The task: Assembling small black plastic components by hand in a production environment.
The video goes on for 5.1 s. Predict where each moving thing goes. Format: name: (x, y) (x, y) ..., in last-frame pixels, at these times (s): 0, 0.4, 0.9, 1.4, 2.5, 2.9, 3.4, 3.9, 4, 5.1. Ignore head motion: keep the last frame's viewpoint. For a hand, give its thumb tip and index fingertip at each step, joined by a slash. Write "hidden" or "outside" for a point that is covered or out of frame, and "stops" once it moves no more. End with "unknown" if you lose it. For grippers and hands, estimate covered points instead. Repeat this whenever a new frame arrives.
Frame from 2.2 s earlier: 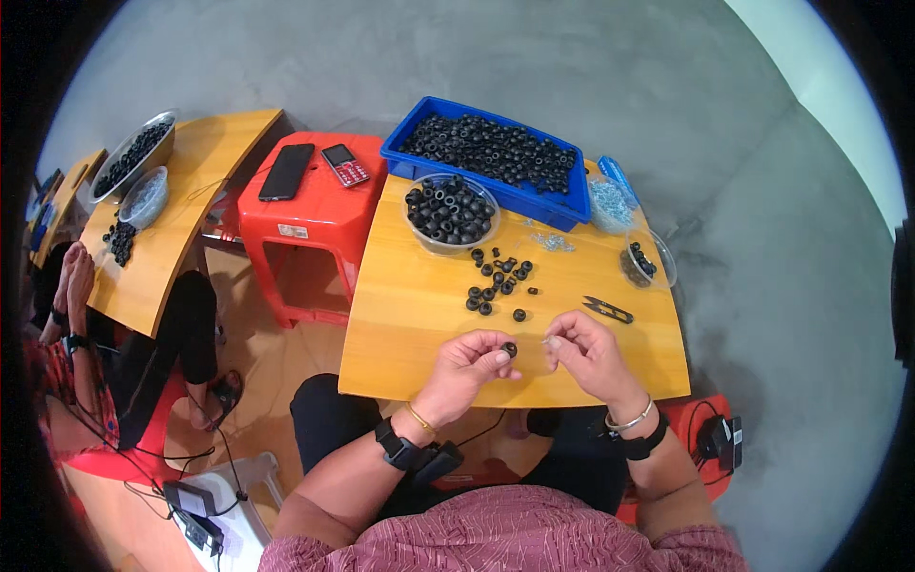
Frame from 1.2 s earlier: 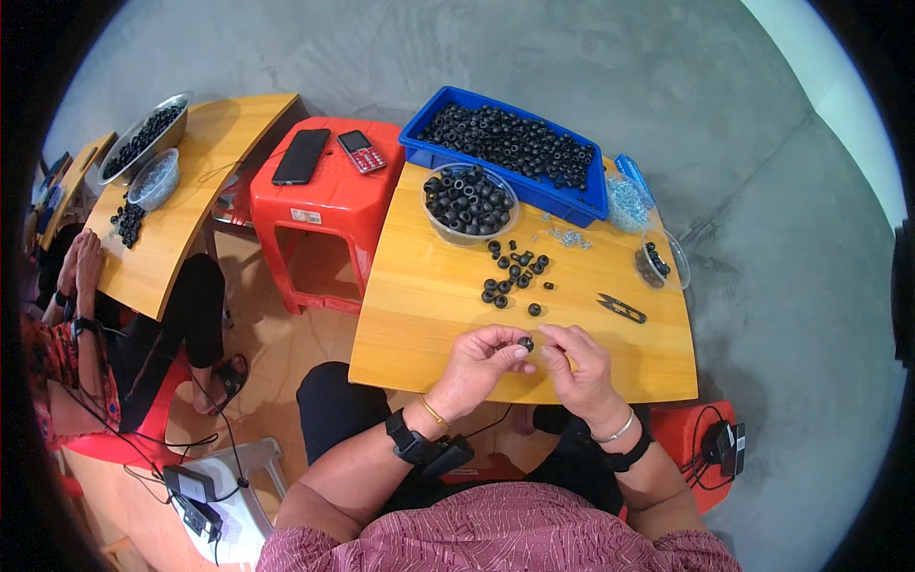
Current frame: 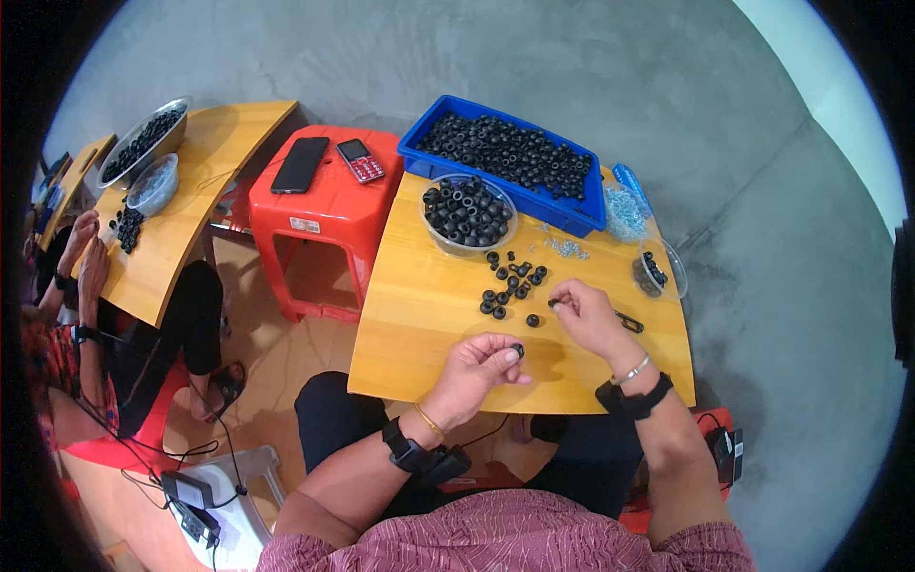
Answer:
round black plastic shell: (516, 350) (516, 348) (516, 349) (518, 352) (523, 361) stops
small black plastic plunger: (553, 302) (532, 350) (526, 354) (531, 355) (530, 364) (531, 369) (528, 370) (530, 376) hidden hidden
left hand: (511, 353)/(521, 345) (510, 351)/(520, 341) (513, 353)/(523, 345) (513, 356)/(522, 345) (518, 360)/(527, 358) (518, 360)/(529, 360) (519, 360)/(530, 359) (522, 366)/(530, 368) (522, 370)/(532, 371) (524, 367)/(529, 379)
right hand: (558, 308)/(556, 298) (536, 356)/(536, 346) (535, 355)/(533, 347) (538, 354)/(541, 352) (532, 369)/(538, 367) (533, 373)/(540, 370) (533, 372)/(540, 372) (534, 377)/(539, 371) (530, 381)/(529, 365) (525, 382)/(526, 359)

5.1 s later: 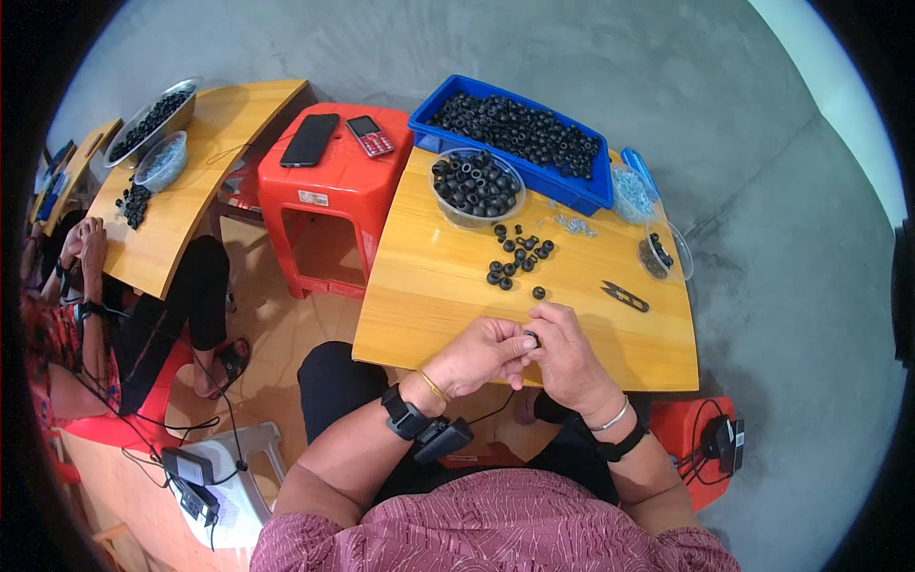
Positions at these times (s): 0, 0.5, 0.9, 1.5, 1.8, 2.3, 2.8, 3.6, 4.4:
round black plastic shell: (530, 339) (532, 337) (534, 337) (535, 337) (544, 341) (533, 348) (535, 348) (538, 342) (546, 353)
left hand: (530, 339)/(535, 351) (528, 332)/(537, 345) (527, 332)/(532, 343) (531, 336)/(540, 339) (537, 360)/(537, 312) (540, 367)/(540, 331) (538, 363)/(544, 334) (528, 338)/(536, 341) (532, 352)/(539, 355)
right hand: (531, 354)/(532, 330) (525, 351)/(530, 325) (531, 351)/(532, 324) (534, 350)/(533, 326) (542, 354)/(546, 330) (534, 358)/(538, 339) (536, 356)/(540, 342) (562, 333)/(559, 335) (549, 358)/(552, 342)

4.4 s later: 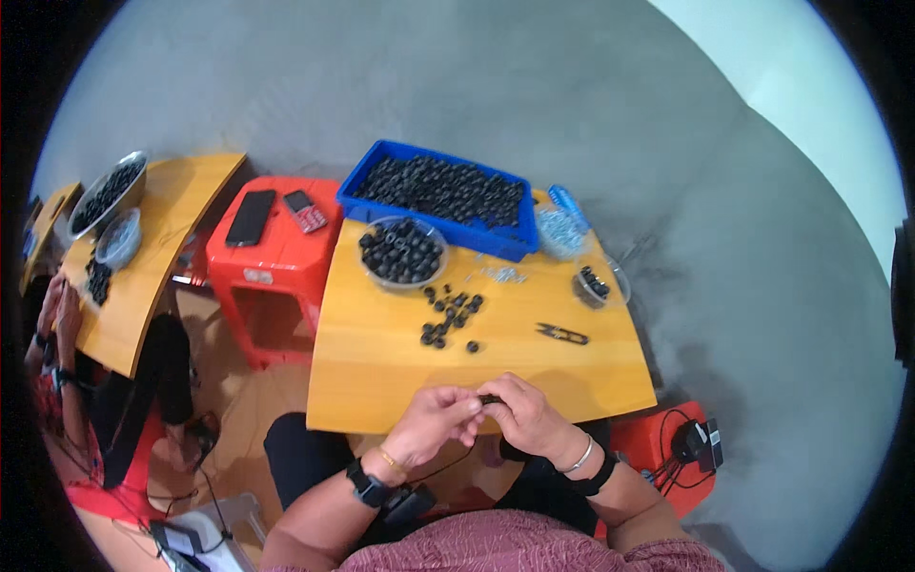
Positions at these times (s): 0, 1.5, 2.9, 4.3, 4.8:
round black plastic shell: (478, 299) (469, 378) (468, 387) (468, 392) (458, 377)
left hand: (472, 401)/(481, 403) (463, 379)/(479, 376) (461, 391)/(473, 383) (463, 398)/(473, 394) (453, 380)/(467, 373)
right hand: (490, 405)/(490, 390) (478, 382)/(468, 367) (485, 391)/(477, 374) (481, 282)/(479, 277) (494, 330)/(493, 327)

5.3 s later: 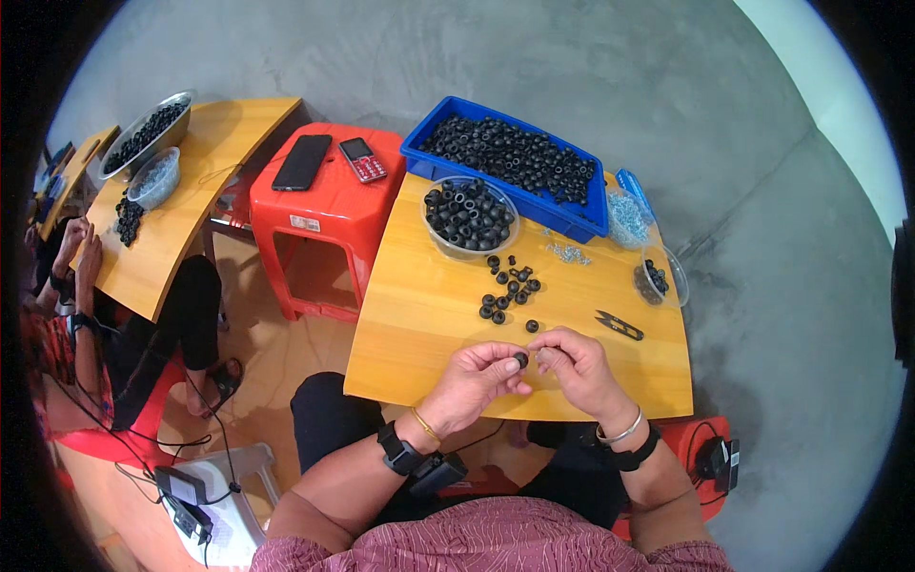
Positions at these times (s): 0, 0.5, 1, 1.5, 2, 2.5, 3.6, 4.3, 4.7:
small black plastic plunger: (525, 292) (525, 292) (525, 292) (537, 307) (549, 322) (522, 352) (531, 357) (527, 368) (529, 369)
right hand: (544, 353)/(535, 349) (542, 367)/(525, 351) (546, 365)/(539, 353) (540, 293)/(534, 282) (553, 333)/(552, 325) (525, 360)/(527, 348) (538, 360)/(537, 351) (534, 373)/(536, 369) (539, 375)/(540, 374)

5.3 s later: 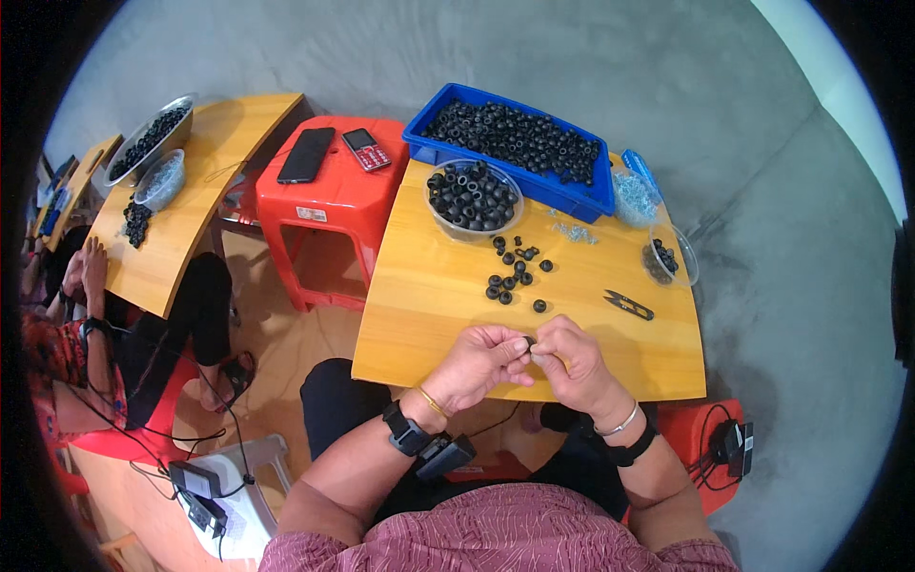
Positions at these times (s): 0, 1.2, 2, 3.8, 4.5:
round black plastic shell: (528, 343) (528, 346) (533, 349) (541, 366) (527, 362)
left hand: (522, 338)/(531, 343) (529, 346)/(537, 358) (523, 342)/(533, 353) (532, 357)/(536, 363) (521, 365)/(522, 361)
right hand: (542, 351)/(543, 349) (533, 366)/(530, 341) (530, 364)/(532, 340) (536, 376)/(540, 351) (522, 374)/(543, 369)

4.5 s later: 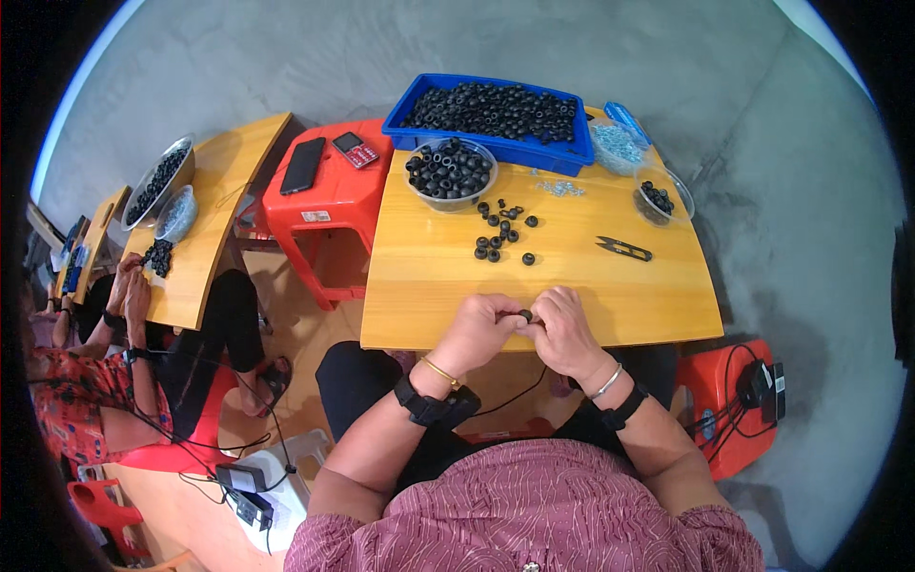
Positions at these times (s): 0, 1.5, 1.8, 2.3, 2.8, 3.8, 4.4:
right hand: (523, 328)/(540, 320) (534, 313)/(529, 314) (537, 314)/(529, 312) (535, 312)/(529, 307) (525, 292)/(531, 301) (529, 287)/(533, 297) (531, 270)/(534, 273)

